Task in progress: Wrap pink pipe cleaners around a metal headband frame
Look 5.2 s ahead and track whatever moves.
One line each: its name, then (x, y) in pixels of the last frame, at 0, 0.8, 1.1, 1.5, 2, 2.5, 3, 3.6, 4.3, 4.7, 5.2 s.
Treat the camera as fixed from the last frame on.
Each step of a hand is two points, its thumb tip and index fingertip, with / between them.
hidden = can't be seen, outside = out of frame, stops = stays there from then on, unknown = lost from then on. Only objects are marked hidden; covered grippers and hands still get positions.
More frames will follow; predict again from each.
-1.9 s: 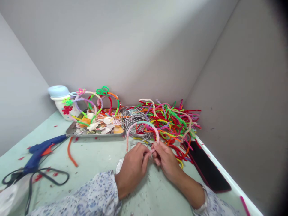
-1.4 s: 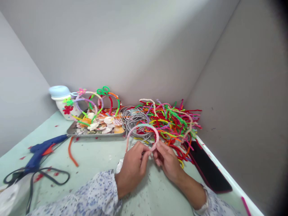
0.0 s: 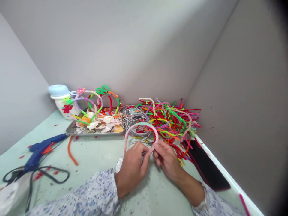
metal headband wrapped in pink and teal pipe cleaners: (144, 124) (143, 122) (143, 122) (142, 124) (142, 124) (143, 123) (143, 125) (151, 114) (154, 116) (152, 118) (151, 116)
left hand: (149, 153)/(151, 156) (151, 154)/(153, 155) (151, 154)/(153, 156) (150, 154)/(152, 156) (150, 155)/(152, 158) (151, 154)/(153, 157) (151, 156)/(153, 158) (148, 148)/(145, 144) (146, 143)/(145, 153) stops
right hand: (155, 144)/(153, 150) (155, 144)/(154, 151) (154, 144)/(154, 151) (154, 144)/(154, 151) (153, 144)/(154, 152) (154, 144)/(154, 151) (154, 145)/(155, 152) (156, 142)/(156, 145) (152, 145)/(152, 147) (151, 146)/(149, 148) (151, 144)/(149, 147)

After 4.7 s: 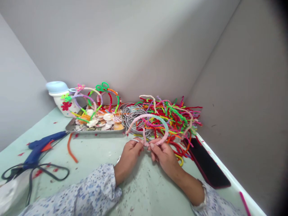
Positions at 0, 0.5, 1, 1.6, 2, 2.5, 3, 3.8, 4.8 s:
metal headband wrapped in pink and teal pipe cleaners: (153, 116) (152, 114) (151, 113) (150, 115) (150, 117) (149, 119) (150, 121) (149, 122) (148, 122)
left hand: (145, 141)/(144, 149) (145, 141)/(144, 150) (145, 140)/(144, 148) (147, 141)/(145, 148) (147, 140)/(146, 147) (147, 141)/(147, 146) (148, 142)/(150, 146) (150, 145)/(153, 149) (149, 145)/(151, 149)
right hand: (151, 144)/(150, 146) (151, 142)/(150, 145) (152, 142)/(150, 145) (153, 141)/(151, 146) (153, 140)/(152, 146) (155, 140)/(153, 147) (157, 139)/(155, 145) stops

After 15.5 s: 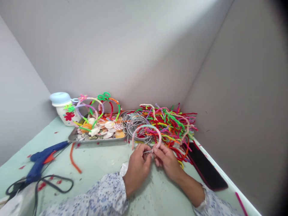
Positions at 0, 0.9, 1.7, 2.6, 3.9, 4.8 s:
metal headband wrapped in pink and teal pipe cleaners: (148, 125) (148, 126) (147, 127) (154, 118) (154, 119) (153, 120)
left hand: (151, 153)/(153, 153) (154, 152)/(155, 155) (153, 154)/(156, 159) (149, 149)/(144, 143) (148, 147)/(147, 152) (148, 145)/(146, 152)

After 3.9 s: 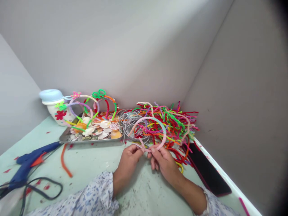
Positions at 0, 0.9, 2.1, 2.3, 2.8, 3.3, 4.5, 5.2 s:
metal headband wrapped in pink and teal pipe cleaners: (152, 118) (150, 120) (149, 122) (149, 123) stops

